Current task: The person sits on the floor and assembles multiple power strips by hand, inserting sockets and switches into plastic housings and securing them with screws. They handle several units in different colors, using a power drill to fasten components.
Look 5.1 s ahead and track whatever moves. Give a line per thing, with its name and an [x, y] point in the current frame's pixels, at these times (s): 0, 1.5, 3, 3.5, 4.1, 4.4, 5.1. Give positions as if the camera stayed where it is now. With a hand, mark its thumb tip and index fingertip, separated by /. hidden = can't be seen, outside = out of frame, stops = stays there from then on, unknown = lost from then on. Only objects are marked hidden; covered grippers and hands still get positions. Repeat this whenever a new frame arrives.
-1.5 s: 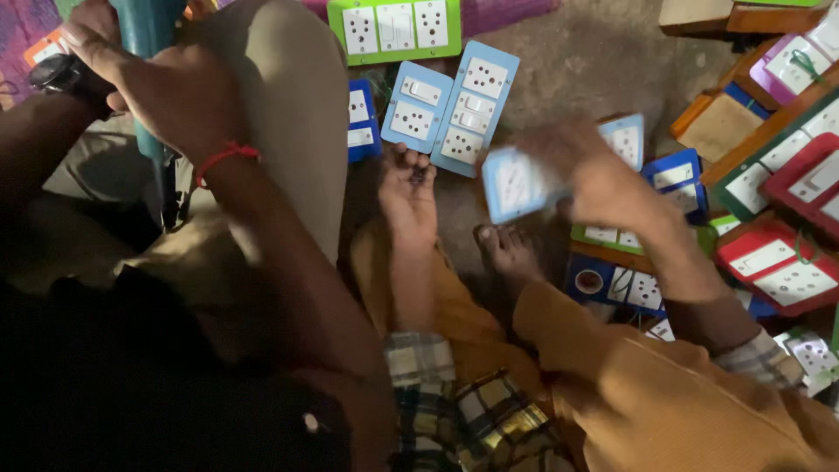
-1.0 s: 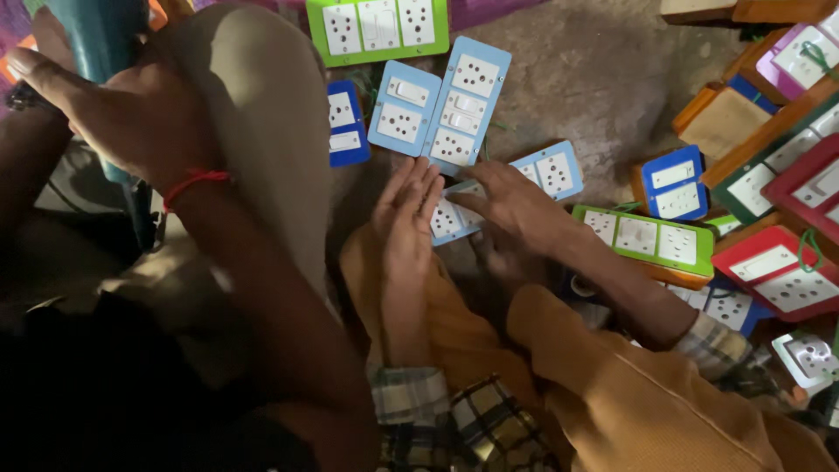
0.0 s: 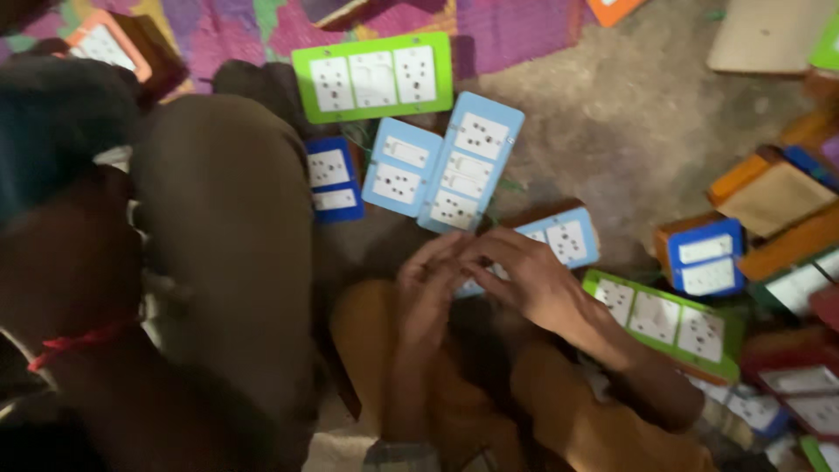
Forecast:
left hand: [454, 259]/[459, 236] [426, 246]/[425, 270] [443, 220]/[449, 238] [445, 215]/[451, 234] [445, 212]/[452, 233] stops
right hand: [473, 273]/[466, 254] [501, 235]/[505, 221] [521, 214]/[526, 204] [522, 209]/[527, 199] [519, 205]/[524, 196] stops

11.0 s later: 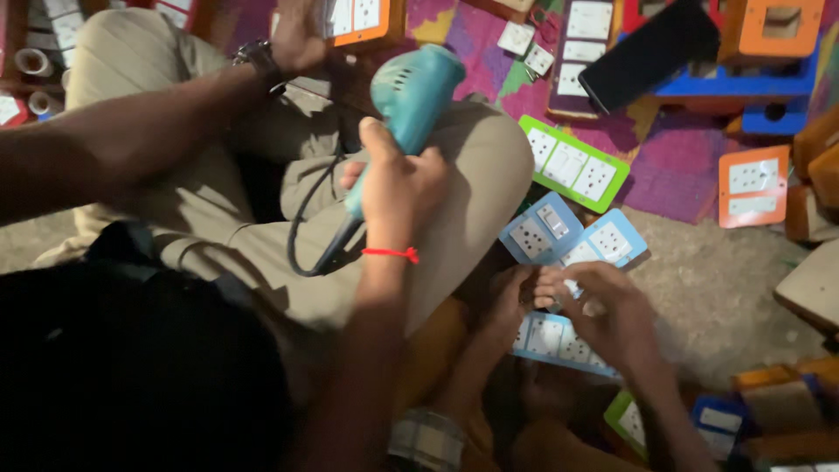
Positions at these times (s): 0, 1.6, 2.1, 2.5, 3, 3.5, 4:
long orange power strip: [343, 18] outside [679, 78] [667, 232] [658, 256] [601, 248] [586, 262]
left hand: [385, 176]/[399, 159] [410, 51]/outside [403, 137]/[366, 138] [473, 174]/[444, 187] [547, 271]/[548, 282] [602, 290]/[599, 284] [613, 307]/[602, 290]
right hand: [560, 294]/[556, 274] outside outside [820, 310]/[818, 264] [801, 331]/[811, 278] [756, 335]/[803, 310] [716, 339]/[734, 330]

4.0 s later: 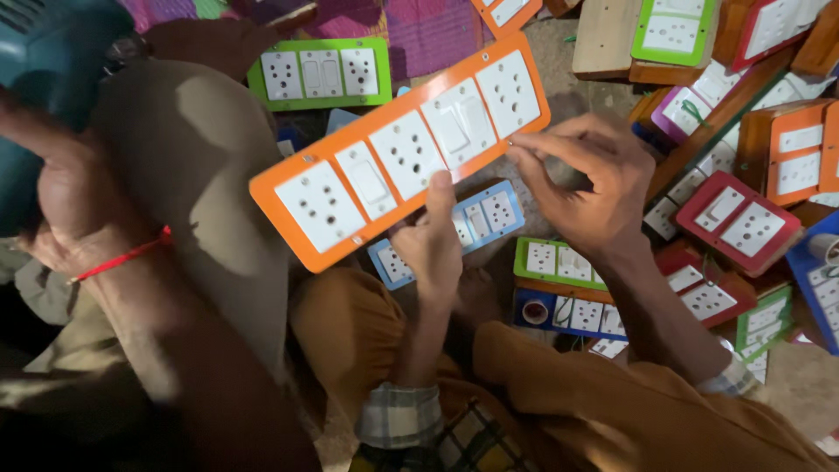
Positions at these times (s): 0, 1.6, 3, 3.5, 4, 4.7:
long orange power strip: [404, 152] [471, 180] [461, 203] [449, 199] [435, 185] [435, 178]
left hand: [435, 181]/[424, 171] [470, 196]/[468, 168] [463, 208]/[463, 198] [449, 200]/[448, 202] [439, 186]/[438, 200] [441, 183]/[438, 187]
right hand: [514, 152]/[518, 134] [534, 183]/[537, 166] [509, 285]/[496, 272] [497, 266]/[480, 254] [486, 249]/[477, 241] [486, 243]/[477, 234]

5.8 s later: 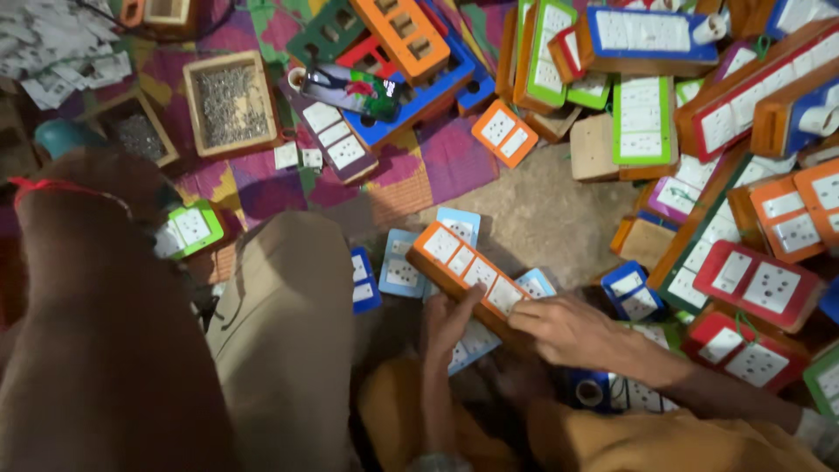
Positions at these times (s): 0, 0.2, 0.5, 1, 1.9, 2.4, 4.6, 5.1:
long orange power strip: [476, 282] [475, 280] [469, 275] [458, 276] [448, 277] [437, 204] [386, 255] [386, 255]
left hand: [480, 288]/[480, 287] [479, 285]/[478, 287] [477, 284]/[475, 284] [471, 279]/[465, 272] [473, 274]/[475, 275] [437, 265]/[442, 249] [395, 299]/[403, 297] [390, 320]/[387, 315]
right hand: [541, 340]/[519, 326] [541, 343]/[521, 322] [537, 336]/[519, 313] [521, 336]/[504, 316] [516, 313]/[522, 262] [505, 235]/[501, 171] outside [536, 336]/[502, 299]

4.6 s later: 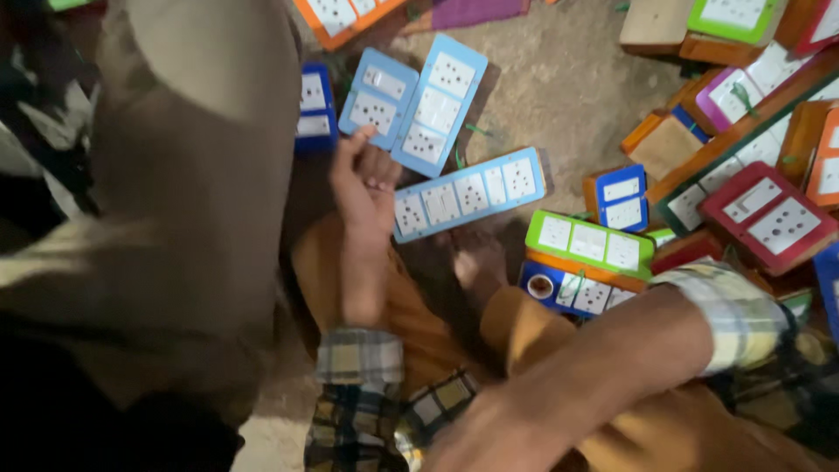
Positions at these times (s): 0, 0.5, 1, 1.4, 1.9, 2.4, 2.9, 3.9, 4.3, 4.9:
long light blue power strip: [468, 194] [468, 194] [468, 194] [468, 194] [463, 197] [459, 197] [461, 198] [486, 183] stops
handful of small screws: hidden hidden [401, 175] [443, 188] hidden hidden hidden hidden hidden hidden
left hand: [357, 137]/[366, 137] [344, 160]/[341, 152] [353, 139]/[408, 106] [412, 149]/[467, 131] [433, 227]/[405, 198] [450, 226]/[418, 179] [448, 231]/[421, 183] [470, 222]/[447, 188] [421, 161]/[460, 148] [449, 163]/[466, 153]
right hand: outside [506, 217]/[481, 169] [481, 203]/[470, 162] [459, 201]/[454, 182] [524, 158]/[526, 153] [507, 157]/[508, 153] [505, 166]/[506, 160] [524, 152]/[528, 142] [445, 204]/[437, 186] [474, 166]/[468, 151]

